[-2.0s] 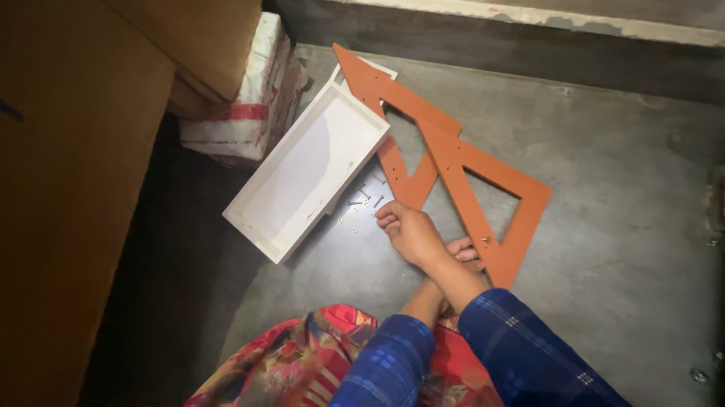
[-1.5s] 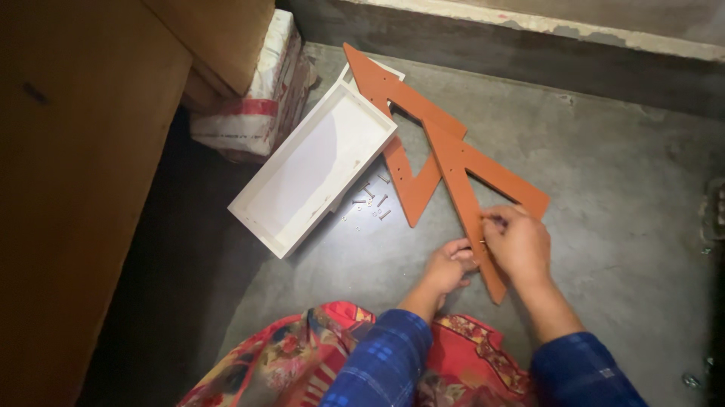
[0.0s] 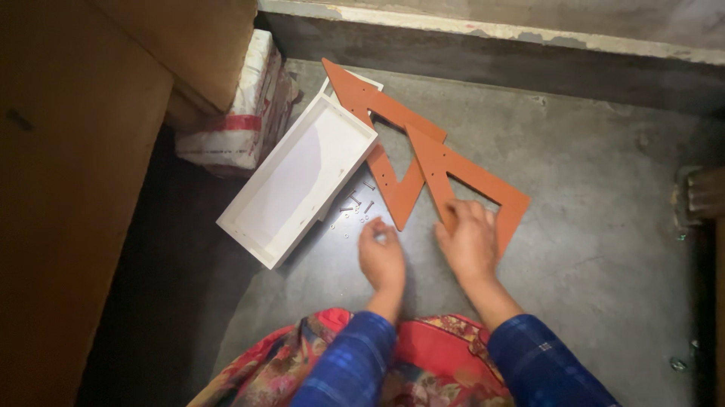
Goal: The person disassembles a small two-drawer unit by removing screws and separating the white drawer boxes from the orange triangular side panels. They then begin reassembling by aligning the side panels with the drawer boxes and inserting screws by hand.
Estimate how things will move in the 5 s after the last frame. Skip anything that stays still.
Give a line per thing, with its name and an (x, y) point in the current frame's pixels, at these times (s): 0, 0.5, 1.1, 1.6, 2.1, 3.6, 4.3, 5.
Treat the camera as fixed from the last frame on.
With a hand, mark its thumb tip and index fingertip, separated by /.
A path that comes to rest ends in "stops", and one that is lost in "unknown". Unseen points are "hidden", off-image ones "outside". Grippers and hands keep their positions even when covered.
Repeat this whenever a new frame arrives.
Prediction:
orange triangular side panel: (460, 168) (467, 169) (573, 146) (547, 146) (519, 173) (511, 170) stops
orange triangular side panel: (387, 111) (387, 111) (436, 134) (483, 166) (492, 173) (491, 157) stops
wide white drawer box: (298, 180) (298, 180) (298, 180) (298, 180) (298, 180) (311, 136) (321, 142) (321, 142)
bunch of small metal screws: (357, 201) (357, 201) (357, 201) (357, 201) (357, 201) (357, 201) (353, 200) (333, 204)
left hand: (388, 228)/(379, 221) (394, 185)/(382, 179) (437, 201)/(433, 205) (455, 230)/(459, 231) (473, 248)/(479, 232) (314, 192)/(318, 188) (307, 259)/(320, 237) (314, 271)/(332, 235)
right hand: (439, 226)/(450, 203) (454, 237)/(470, 210) (570, 227)/(560, 196) (589, 200)/(565, 202) (545, 211)/(555, 199) (362, 206)/(361, 181) (372, 217)/(375, 201) (355, 208)/(333, 196)

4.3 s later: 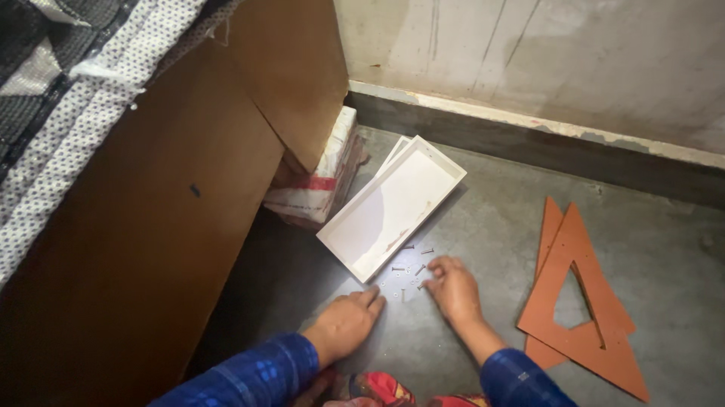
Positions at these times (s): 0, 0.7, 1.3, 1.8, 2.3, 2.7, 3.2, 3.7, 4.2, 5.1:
orange triangular side panel: (573, 259) (573, 259) (573, 259) (573, 259) (573, 259) (577, 267) (572, 260) (485, 251) (498, 271) (524, 276)
bunch of small metal screws: (412, 266) (396, 269) (390, 274) (406, 279) (417, 286) stops
left hand: (367, 319)/(380, 298) (370, 330)/(389, 296) (364, 315)/(372, 304) (385, 335)/(397, 327) (404, 325)/(414, 313) (444, 352)/(468, 337) (489, 331)/(489, 306) (500, 283)/(484, 244) (515, 327)/(483, 254) (379, 265)/(381, 263)
right hand: (428, 284)/(432, 269) (414, 274)/(394, 260) (396, 291)/(393, 287) (422, 270)/(405, 254) (450, 284)/(444, 268) (516, 314)/(556, 299) (548, 303)/(566, 285) (472, 317)/(481, 277) (488, 316)/(516, 261) (496, 312)/(536, 260)

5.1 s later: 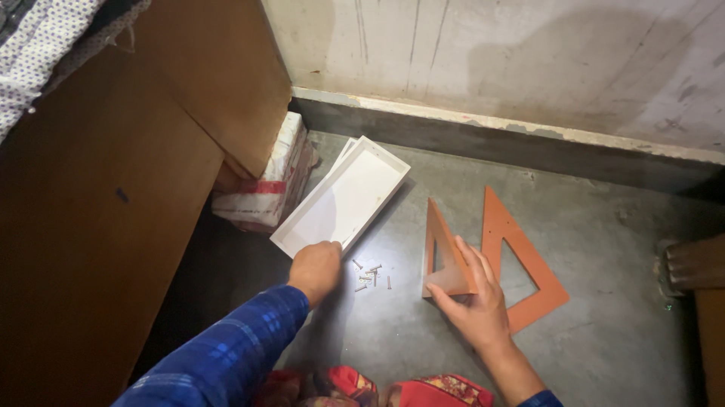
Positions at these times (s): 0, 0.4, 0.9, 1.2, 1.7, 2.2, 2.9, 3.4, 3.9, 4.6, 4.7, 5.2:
orange triangular side panel: (449, 251) (443, 255) (437, 302) (439, 245) (425, 224) (453, 279) (478, 255) (442, 225) (429, 230) (447, 301) (463, 312) (517, 287)
wide white drawer box: (341, 202) (420, 175) (651, 233) (569, 272) (574, 245) (524, 191) (508, 188) (523, 203) stops
narrow white drawer box: (346, 151) (346, 151) (346, 151) (346, 151) (346, 151) (346, 151) (346, 151) (335, 198) (367, 177) (491, 223) (502, 232) (479, 243)
left hand: (331, 258)/(333, 256) (407, 213)/(396, 208) (529, 253)/(530, 238) (521, 308)/(515, 300) (515, 256)/(514, 244) (479, 213)/(478, 212) (431, 208)/(441, 206) (338, 253)/(328, 245) (366, 184)/(353, 202) (569, 222)/(501, 226) (557, 227)/(488, 232) (533, 237)/(496, 233)
right hand: (431, 287)/(460, 236) (429, 283)/(453, 235) (437, 289)/(462, 272) (451, 290)/(466, 267) (449, 293)/(470, 274) (452, 313)/(466, 302) (470, 258)/(481, 250) (449, 238)/(452, 216) (429, 242)/(432, 215) (442, 266)/(455, 256) (463, 281)/(467, 274) (549, 268)/(547, 257)

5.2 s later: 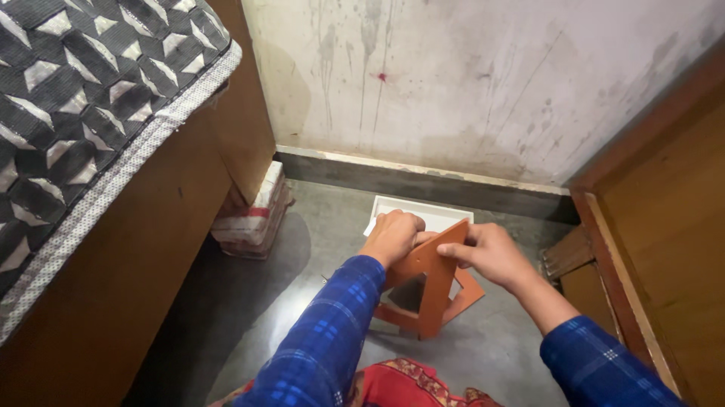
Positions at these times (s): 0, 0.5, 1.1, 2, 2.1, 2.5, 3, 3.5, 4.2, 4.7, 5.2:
orange triangular side panel: (431, 269) (415, 266) (423, 255) (398, 218) (396, 215) (402, 210) (401, 205) (404, 199) (413, 203) (420, 198) (420, 197)
narrow white drawer box: (410, 251) (445, 276) (433, 229) (412, 219) (413, 220) (426, 234) (417, 242) (410, 249) (412, 251) stops
left hand: (437, 234)/(417, 237) (435, 227)/(412, 238) (436, 199)/(432, 218) (401, 226)/(387, 232) (419, 229)/(403, 230) (429, 249)/(413, 225) (422, 248)/(408, 222) (416, 256)/(404, 220) (410, 254)/(414, 219) (416, 243)/(418, 216) (406, 250)/(415, 216)
right hand: (444, 248)/(446, 246) (442, 238)/(433, 239) (448, 218)/(438, 220) (447, 209)/(440, 212) (448, 210)/(442, 214) (458, 215)/(443, 221) (458, 216)/(440, 223) (449, 239)/(441, 235) (445, 247)/(438, 239) (418, 259)/(419, 250) (425, 258)/(427, 247)

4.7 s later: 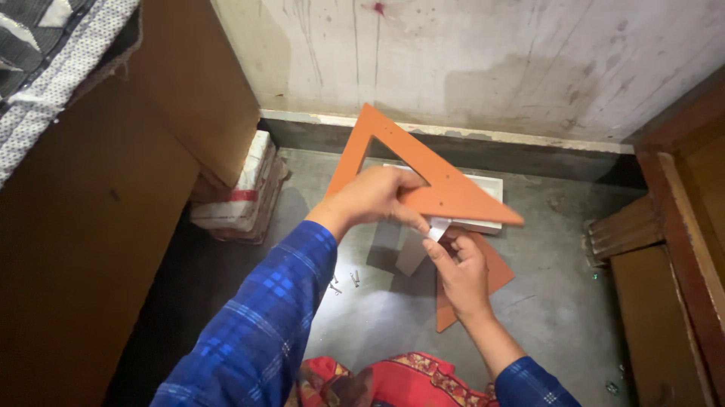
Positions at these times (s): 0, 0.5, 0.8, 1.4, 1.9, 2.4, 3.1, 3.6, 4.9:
orange triangular side panel: (428, 173) (429, 172) (428, 169) (417, 183) (418, 183) (423, 182) (422, 181) (421, 180) (435, 196)
narrow white drawer box: (423, 242) (424, 242) (428, 242) (410, 242) (409, 234) (406, 237) (414, 249) stops
left hand: (424, 233)/(426, 195) (411, 241)/(423, 196) (422, 237)/(431, 192) (419, 241)/(422, 206) (419, 242)/(423, 205) (422, 241)/(425, 201) (418, 239)/(433, 208) (419, 241)/(429, 209) (417, 231)/(411, 212)
right hand: (428, 246)/(430, 233) (437, 246)/(440, 230) (439, 242)/(441, 234) (371, 297)/(371, 290) (357, 280)/(351, 275) (352, 287)/(352, 281) (464, 183)/(460, 180) (454, 187)/(454, 182) (465, 207)/(441, 182)

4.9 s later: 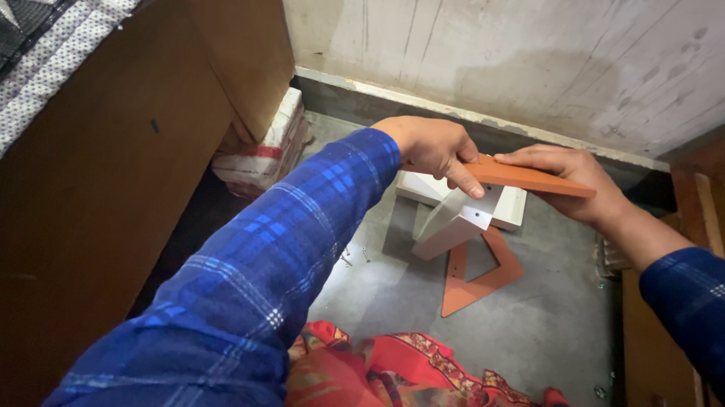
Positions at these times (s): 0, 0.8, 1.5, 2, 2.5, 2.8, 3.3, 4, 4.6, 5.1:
orange triangular side panel: (494, 172) (481, 167) (470, 160) (461, 145) (414, 145) (413, 171) (397, 154) (347, 142) (359, 160) (346, 155)
narrow white drawer box: (457, 219) (455, 223) (458, 227) (459, 228) (470, 225) (500, 227) (522, 199) (454, 146) (454, 182) (448, 176)
left hand: (477, 201)/(465, 184) (468, 222)/(460, 186) (450, 226)/(457, 191) (474, 236)/(473, 176) (442, 199)/(439, 142) (426, 189)/(422, 139) (410, 164)/(412, 154) (362, 149)/(359, 140) (369, 167)/(360, 148) (359, 162)/(350, 151)
right hand: (520, 189)/(501, 159) (520, 189)/(500, 168) (535, 194)/(499, 174) (508, 192)/(496, 176) (462, 172)/(447, 160) (450, 166)/(441, 162) (426, 129)/(417, 126) (394, 240)/(393, 234) (371, 250)/(377, 251) (365, 231)/(368, 226)

